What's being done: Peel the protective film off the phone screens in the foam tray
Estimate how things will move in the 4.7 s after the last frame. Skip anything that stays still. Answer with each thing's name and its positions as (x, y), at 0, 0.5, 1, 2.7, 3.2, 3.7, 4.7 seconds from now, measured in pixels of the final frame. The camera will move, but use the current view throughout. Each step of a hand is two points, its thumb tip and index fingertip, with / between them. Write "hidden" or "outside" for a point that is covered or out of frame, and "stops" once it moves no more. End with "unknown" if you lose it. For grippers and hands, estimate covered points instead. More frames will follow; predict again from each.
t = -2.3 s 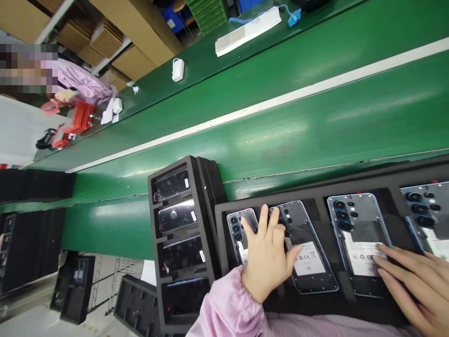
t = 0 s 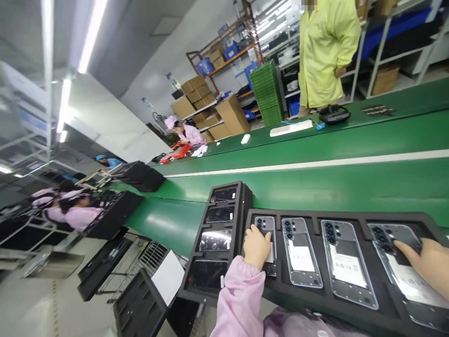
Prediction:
blue smartphone: (265, 245) (284, 237) (304, 249) (294, 244) (298, 242) (295, 251) (298, 235)
blue smartphone: (301, 252) (301, 252) (306, 263) (293, 252) (298, 252) (299, 250) (302, 234)
blue smartphone: (347, 262) (346, 264) (345, 266) (298, 269) (304, 267) (307, 257) (312, 239)
blue smartphone: hidden hidden (348, 252) (304, 284) (309, 283) (316, 264) (322, 243)
left hand: (266, 233)/(253, 226) (275, 229)/(278, 230) (296, 231)/(294, 232) unknown

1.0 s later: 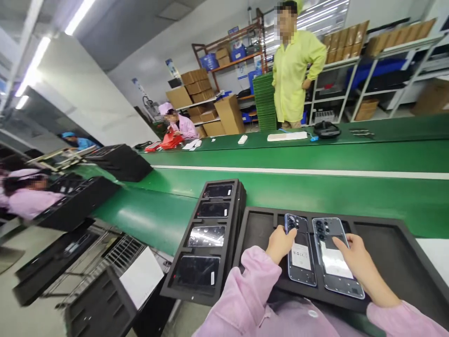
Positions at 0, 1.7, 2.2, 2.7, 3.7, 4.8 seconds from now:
blue smartphone: (300, 247) (300, 243) (300, 242) (293, 252) (298, 235) (296, 250)
blue smartphone: (302, 260) (299, 244) (300, 246) (297, 247) (300, 231) (297, 253)
blue smartphone: (335, 264) (301, 262) (302, 262) (302, 255) (308, 237) (301, 272)
blue smartphone: (336, 253) (303, 278) (306, 278) (309, 262) (315, 243) (305, 287)
right hand: (334, 234)/(338, 234) (299, 255)/(303, 237) (296, 252)/(296, 233) (297, 250)/(302, 235) (307, 270)/(292, 273) (301, 268)/(298, 242)

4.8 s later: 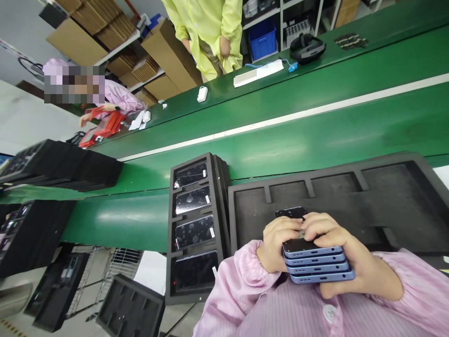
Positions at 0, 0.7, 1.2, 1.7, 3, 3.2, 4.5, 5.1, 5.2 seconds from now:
blue smartphone: (307, 242) (307, 240) (305, 239) (303, 238) (288, 227) stops
blue smartphone: (315, 259) (316, 263) (315, 256) (311, 258) (294, 227) stops
blue smartphone: (319, 269) (320, 272) (319, 266) (314, 267) (301, 227) stops
blue smartphone: (323, 277) (324, 281) (322, 275) (317, 275) (307, 227) stops
left hand: (306, 251)/(305, 239) (305, 253)/(302, 243) (306, 251)/(301, 236) (301, 251)/(298, 235) (279, 204)/(287, 182) (285, 198)/(286, 182) (292, 207)/(287, 184) (293, 211)/(283, 180) (290, 214)/(280, 203)
right hand: (328, 292)/(315, 246) (327, 293)/(316, 250) (320, 283)/(313, 247) (324, 294)/(313, 248) (296, 191)/(288, 185) (298, 195)/(289, 185) (296, 203)/(288, 184) (297, 207)/(289, 179) (291, 206)/(296, 175)

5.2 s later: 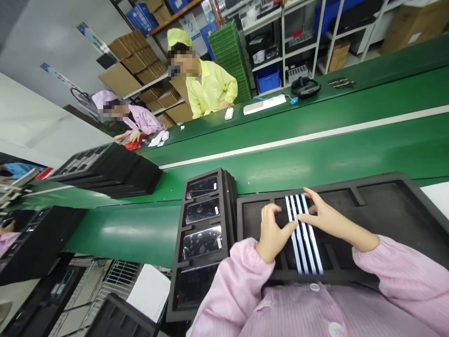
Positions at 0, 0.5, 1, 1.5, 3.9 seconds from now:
left hand: (294, 224)/(285, 213) (309, 254)/(300, 221) outside/(361, 275) (359, 316)/(345, 266) (128, 291)/(128, 276)
right hand: (295, 215)/(299, 189) (317, 220)/(312, 192) (391, 267)/(364, 266) outside (154, 245)/(184, 212)

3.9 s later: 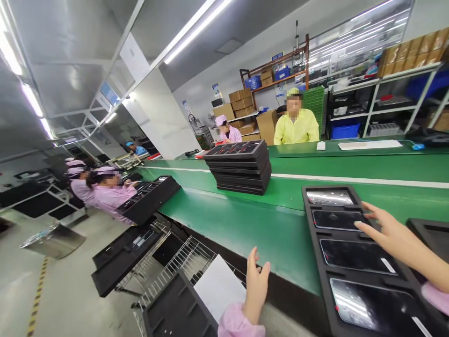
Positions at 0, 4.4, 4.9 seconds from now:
tall stack of black foam phone trays: (239, 167) hidden (246, 188)
right hand: (350, 218)/(354, 204) (299, 157)/(299, 160) unknown

